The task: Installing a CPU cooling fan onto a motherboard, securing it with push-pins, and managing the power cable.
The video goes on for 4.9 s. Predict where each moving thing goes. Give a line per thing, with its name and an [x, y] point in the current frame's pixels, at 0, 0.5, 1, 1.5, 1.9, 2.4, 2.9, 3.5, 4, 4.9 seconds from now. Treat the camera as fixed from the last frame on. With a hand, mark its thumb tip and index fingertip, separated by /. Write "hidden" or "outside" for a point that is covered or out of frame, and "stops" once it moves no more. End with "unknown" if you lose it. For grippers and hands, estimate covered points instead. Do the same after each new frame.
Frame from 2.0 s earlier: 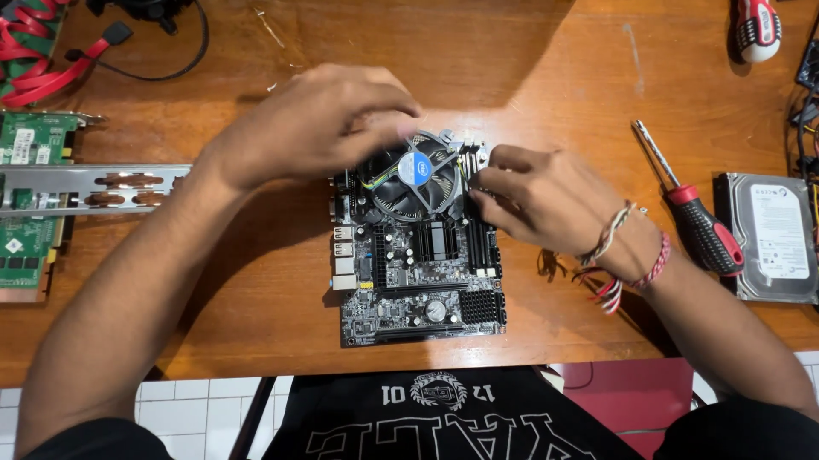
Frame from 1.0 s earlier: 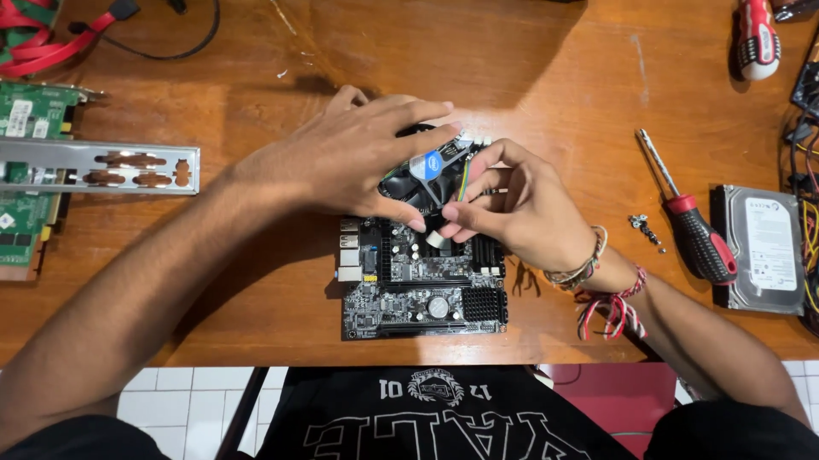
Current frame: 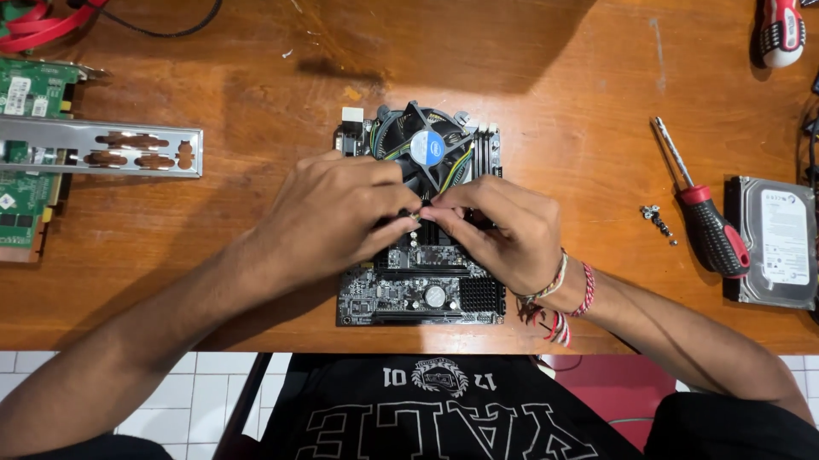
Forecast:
Intel CPU cooling fan: [424, 155] [423, 153] [424, 152] [426, 155] [425, 153] [413, 154] [409, 150] [408, 149] [408, 150] [419, 146]
left hand: [416, 229]/[410, 211] [406, 214]/[397, 197] [400, 212]/[395, 188] [405, 216]/[391, 190] [399, 201]/[400, 192] [378, 195]/[359, 176] [358, 202]/[356, 180] [357, 199]/[352, 184] stops
right hand: [428, 217]/[436, 211] [435, 211]/[448, 189] [456, 187]/[445, 154] [464, 203]/[460, 184] [418, 210]/[419, 189] [399, 208]/[410, 200] [389, 213]/[419, 216] [397, 208]/[413, 219] [389, 199]/[408, 209] [391, 197]/[392, 199]

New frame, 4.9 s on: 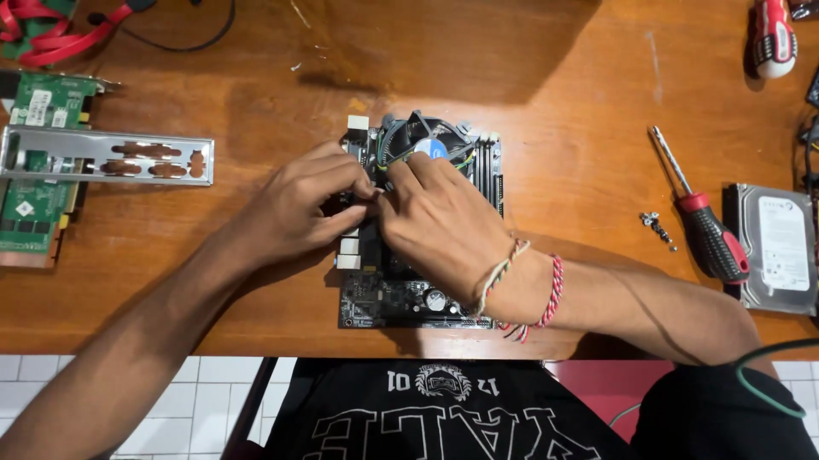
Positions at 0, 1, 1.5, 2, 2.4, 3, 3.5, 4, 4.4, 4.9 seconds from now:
left hand: [369, 206]/[360, 201] [376, 210]/[362, 200] [378, 210]/[363, 201] [376, 211]/[362, 204] [379, 213]/[369, 205] [377, 212]/[364, 204] [375, 209]/[361, 204] [423, 163]/[434, 114] [426, 171]/[454, 126] [433, 173]/[454, 139]
right hand: [399, 208]/[399, 209] [386, 201]/[415, 206] [396, 203]/[424, 209] [389, 203]/[425, 212] [404, 219]/[414, 212] [392, 210]/[412, 211] [385, 211]/[409, 214] [486, 172]/[476, 157] [459, 176]/[462, 153] [463, 190]/[460, 184]

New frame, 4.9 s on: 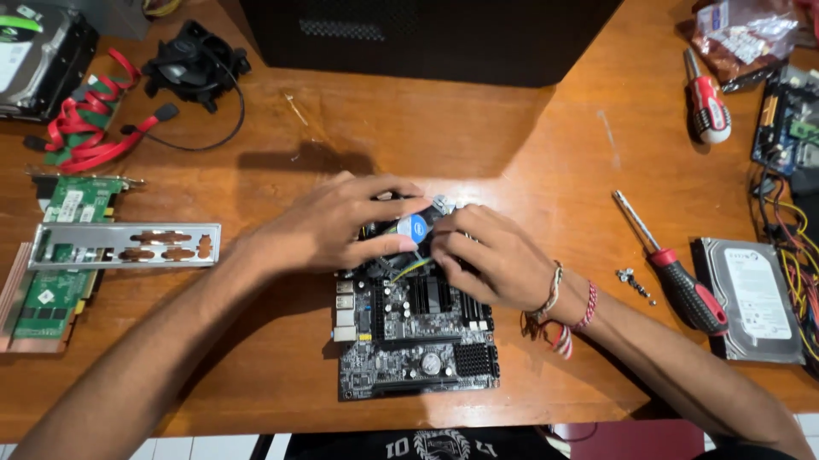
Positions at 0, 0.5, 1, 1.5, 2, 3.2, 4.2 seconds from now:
left hand: [408, 244]/[426, 212] [411, 245]/[434, 209] [410, 245]/[433, 211] [408, 247]/[428, 214] [409, 248]/[431, 213] [416, 251]/[429, 211] [403, 279]/[422, 185]
right hand: [435, 258]/[433, 252] [426, 269]/[428, 253] [428, 269]/[433, 268] [430, 268]/[437, 267] [432, 269]/[437, 256] [447, 277]/[441, 278] [475, 236]/[471, 226]

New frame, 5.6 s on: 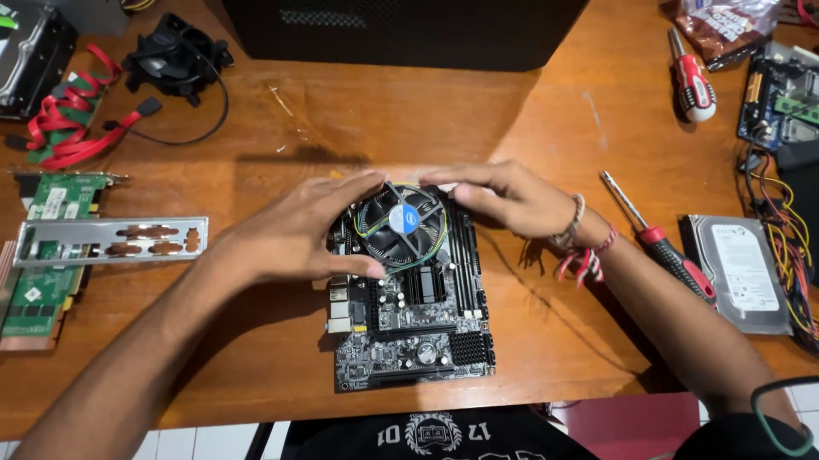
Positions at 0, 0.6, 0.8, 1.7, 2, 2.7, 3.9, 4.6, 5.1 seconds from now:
left hand: [377, 279]/[381, 178] [406, 259]/[413, 178] [410, 269]/[415, 178] [408, 273]/[413, 176] [403, 275]/[406, 185] [402, 248]/[409, 197] [406, 268]/[423, 188] [402, 268]/[428, 190] [357, 194]/[371, 181]
right hand: [449, 197]/[424, 174] [436, 190]/[433, 192] [436, 191]/[436, 192] [430, 191]/[426, 191] [431, 193]/[436, 192] [452, 205]/[449, 195] [447, 270]/[455, 261] [450, 266]/[452, 278] [455, 214]/[452, 209]

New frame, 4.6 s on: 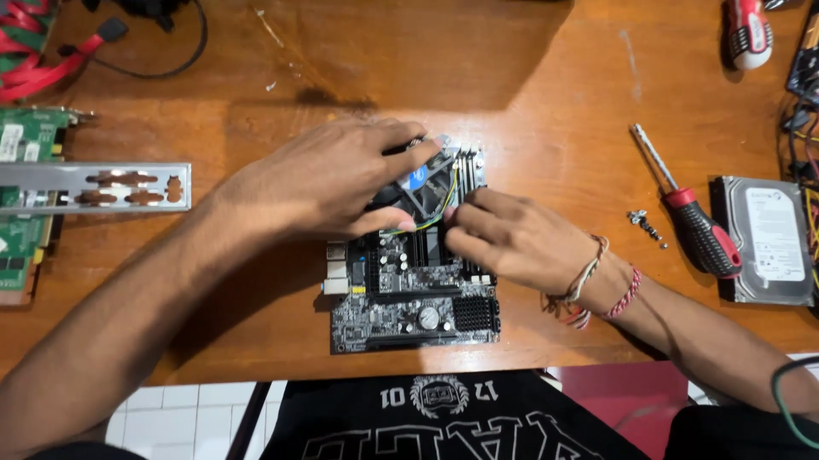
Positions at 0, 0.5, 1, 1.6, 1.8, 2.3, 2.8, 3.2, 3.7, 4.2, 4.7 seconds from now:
left hand: [408, 229]/[439, 141] [359, 144]/[374, 128] [357, 132]/[342, 158] [354, 142]/[346, 161] [357, 145]/[358, 153] [368, 136]/[358, 160] [370, 150]/[397, 125] [417, 231]/[448, 132] [394, 232]/[453, 133] [363, 221]/[447, 134] [363, 224]/[444, 144]
right hand: [460, 228]/[463, 241] [470, 169]/[466, 164] [414, 209]/[404, 132] [416, 185]/[407, 134] [449, 154]/[422, 127] [451, 149]/[446, 143] [457, 151]/[455, 142] [461, 151]/[463, 145] [464, 151]/[465, 134] [475, 160]/[476, 153] [475, 161]/[476, 154]

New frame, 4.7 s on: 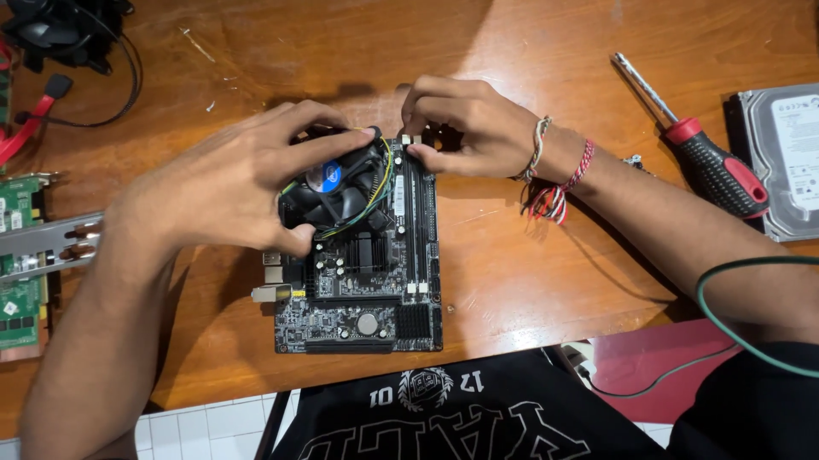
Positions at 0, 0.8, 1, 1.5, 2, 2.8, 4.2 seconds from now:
Intel CPU cooling fan: [333, 184] [334, 190] [335, 190] [326, 193] [329, 191] [325, 185] [341, 219]
black motherboard: [356, 247] [348, 249] [348, 249] [346, 254] [346, 256] [348, 251] [357, 282]
left hand: [308, 236]/[370, 136] [316, 246]/[365, 141] [305, 247]/[367, 145] [367, 205]/[371, 136] [392, 184]/[371, 169] [327, 168]/[332, 116] [358, 206]/[324, 194]
right hand: [408, 148]/[415, 136] [401, 155]/[412, 146] [398, 155]/[409, 143] [391, 156]/[400, 146] [370, 134]/[395, 130] [371, 130]/[392, 123] [374, 172]/[390, 179]

